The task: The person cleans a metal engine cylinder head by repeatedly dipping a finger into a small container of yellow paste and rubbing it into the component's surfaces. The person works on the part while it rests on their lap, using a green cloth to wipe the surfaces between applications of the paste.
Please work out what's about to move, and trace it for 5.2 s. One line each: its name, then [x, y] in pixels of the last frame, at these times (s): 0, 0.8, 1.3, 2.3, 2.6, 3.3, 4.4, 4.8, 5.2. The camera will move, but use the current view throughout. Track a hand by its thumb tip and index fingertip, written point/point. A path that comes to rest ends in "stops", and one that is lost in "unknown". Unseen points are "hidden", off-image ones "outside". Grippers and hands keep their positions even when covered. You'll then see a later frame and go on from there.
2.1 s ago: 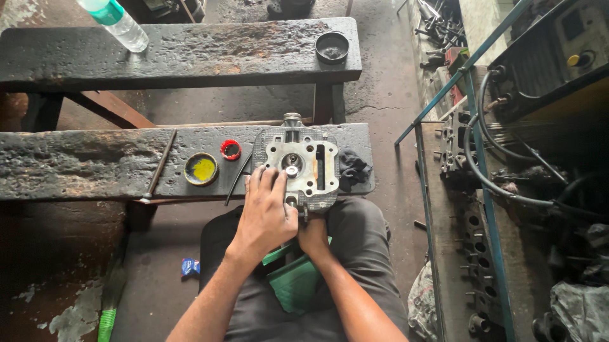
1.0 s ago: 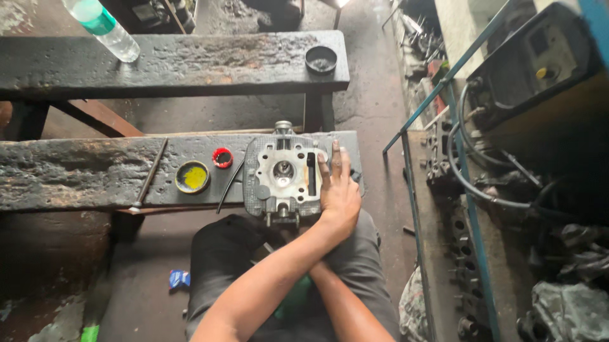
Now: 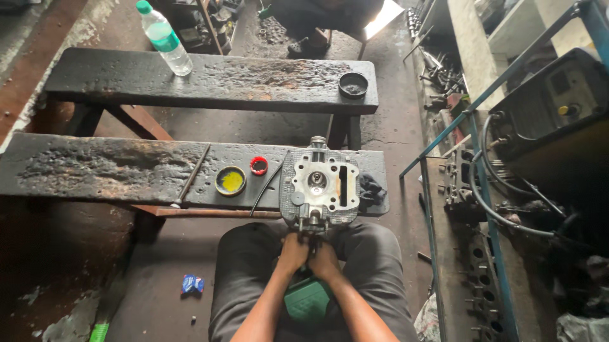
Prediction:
round-headed metal engine valve: [316, 190] [312, 189] [305, 204] [309, 203] [311, 202] [304, 206] [311, 209] [311, 206] [311, 202]
left hand: [306, 236]/[304, 236] [305, 231]/[306, 231] [298, 246]/[302, 245] [297, 246]/[308, 246] [301, 246]/[308, 247] [299, 240]/[299, 242] [296, 250]/[302, 253] [301, 254]/[310, 255] [299, 249]/[307, 251]
right hand: [310, 252]/[309, 242] [298, 239]/[297, 237] [301, 241]/[299, 240] [306, 225]/[303, 225] [308, 226]/[306, 226] [290, 251]/[288, 251] [310, 226]/[307, 227] stops

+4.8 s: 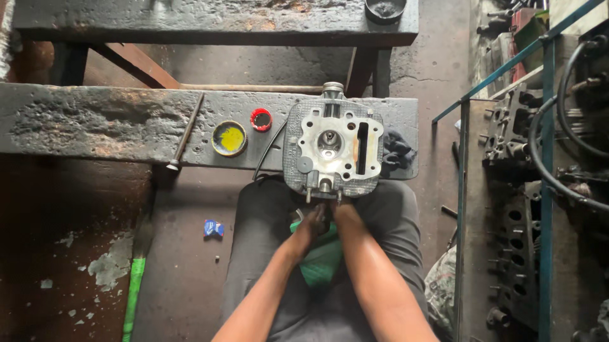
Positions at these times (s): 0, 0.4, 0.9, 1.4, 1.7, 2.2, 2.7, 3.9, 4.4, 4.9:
round-headed metal engine valve: [327, 155] [328, 151] [326, 156] [338, 149] [343, 148] [352, 149] [350, 150] [340, 149] [331, 149] [323, 150]
left hand: [314, 208]/[325, 207] [313, 204]/[322, 203] [312, 208]/[320, 210] [323, 210]/[330, 207] [332, 201]/[326, 202] [336, 201]/[332, 200] [336, 199]/[332, 191] [334, 197]/[333, 197] [300, 188]/[315, 185] [313, 192]/[321, 191]
right hand: [327, 177]/[324, 177] [326, 177]/[322, 177] [324, 172]/[320, 173] [339, 174]/[335, 175] [352, 204]/[345, 203] [340, 186]/[342, 156] [347, 184]/[345, 155] [410, 169]/[424, 143] [378, 188]/[379, 196] [325, 191]/[320, 193]

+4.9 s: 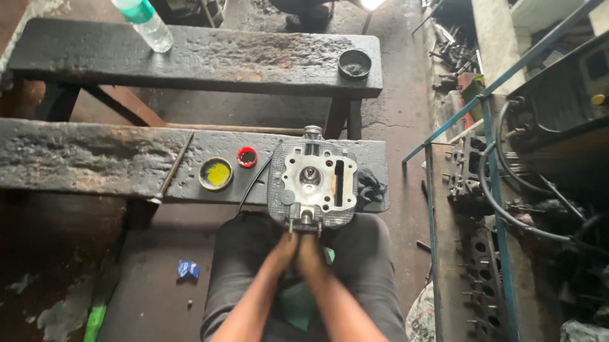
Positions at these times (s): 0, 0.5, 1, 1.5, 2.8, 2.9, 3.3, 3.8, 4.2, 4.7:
left hand: [299, 228]/[307, 227] [297, 238]/[303, 244] [300, 241]/[306, 244] [301, 232]/[305, 236] [233, 187]/[223, 162] [233, 188]/[223, 163] [233, 189]/[224, 166] [272, 206]/[278, 183] [295, 207]/[297, 183] [301, 209]/[298, 180]
right hand: [311, 227]/[306, 229] [321, 215]/[314, 215] [323, 217]/[314, 215] [321, 213]/[308, 213] [313, 235]/[317, 234] [306, 236]/[308, 236] [301, 235]/[303, 230] [302, 237]/[302, 229] [302, 233]/[306, 221] [303, 232]/[305, 219]

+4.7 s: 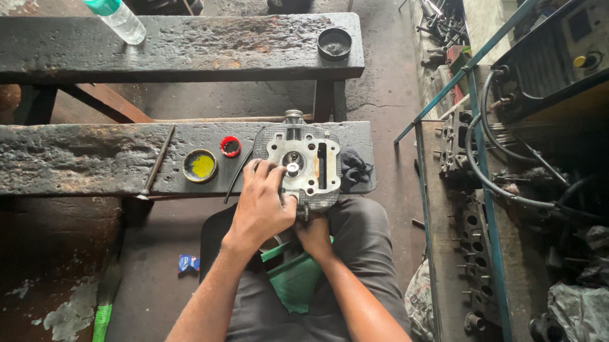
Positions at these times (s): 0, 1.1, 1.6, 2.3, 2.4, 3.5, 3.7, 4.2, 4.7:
round-headed metal engine valve: [292, 168] [295, 172] [295, 171] [299, 175] [295, 178] [302, 178] [298, 184] [302, 179] [310, 182]
left hand: [287, 196]/[283, 168] [287, 224]/[283, 220] [295, 220]/[294, 219] [298, 232]/[303, 229] [293, 215]/[297, 211] [296, 223]/[305, 225] [295, 224]/[302, 225] [293, 231]/[303, 231] [300, 234]/[310, 233]
right hand: [297, 221]/[298, 209] [295, 226]/[297, 216] [305, 224]/[305, 219] [309, 188]/[304, 188] [294, 225]/[289, 225] [317, 197]/[309, 198] [309, 213]/[301, 214] [319, 196]/[309, 198] [323, 188]/[313, 190]

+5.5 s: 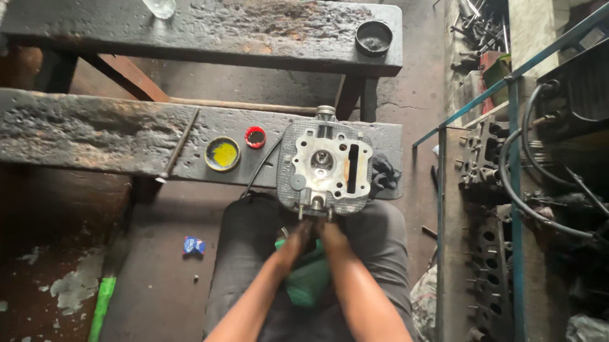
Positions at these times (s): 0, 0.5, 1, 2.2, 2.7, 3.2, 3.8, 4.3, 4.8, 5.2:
round-headed metal engine valve: [321, 173] [319, 171] [318, 178] [319, 169] [323, 168] [319, 169] [317, 169] [312, 172] [311, 167] [310, 167]
thin black rubber tube: [264, 160] [264, 160] [264, 160] [249, 159] [251, 165] stops
left hand: [304, 222]/[314, 221] [305, 227]/[314, 227] [305, 228]/[313, 225] [233, 183]/[208, 165] [242, 177]/[227, 149] [241, 177]/[228, 150] [239, 177]/[228, 152] [283, 196]/[282, 167] [302, 198]/[302, 169] [305, 203]/[305, 170]
right hand: [328, 186]/[319, 185] [327, 188]/[320, 186] [322, 194]/[315, 192] [323, 210]/[320, 203] [326, 221]/[325, 220] [310, 222]/[311, 215] [311, 222]/[312, 214] [308, 224]/[309, 211] [305, 221]/[310, 203] [307, 221]/[310, 200]

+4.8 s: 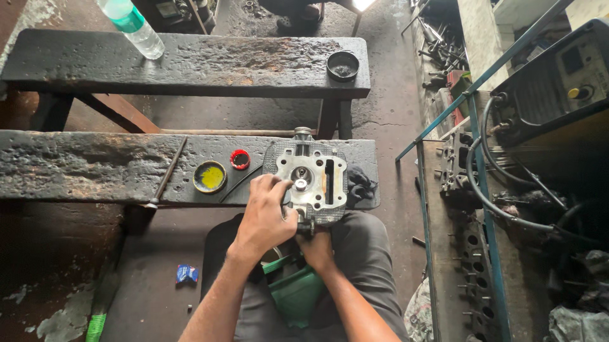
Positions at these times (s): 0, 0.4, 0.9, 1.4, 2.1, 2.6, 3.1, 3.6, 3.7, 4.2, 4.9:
left hand: [288, 209]/[288, 182] [292, 213]/[291, 184] [291, 212]/[288, 181] [293, 216]/[290, 182] [293, 209]/[290, 184] [301, 213]/[295, 182] [279, 232]/[273, 230] [299, 229]/[297, 231] [300, 229]/[298, 228] [293, 232]/[302, 225] [290, 236]/[301, 239]
right hand: [298, 236]/[301, 219] [299, 236]/[302, 216] [301, 239]/[297, 220] [296, 232]/[299, 212] [303, 236]/[301, 217] [301, 231]/[300, 215] [299, 240]/[297, 231] [300, 244]/[302, 236] [306, 241]/[308, 236] [322, 204]/[318, 200] [307, 216]/[300, 213]

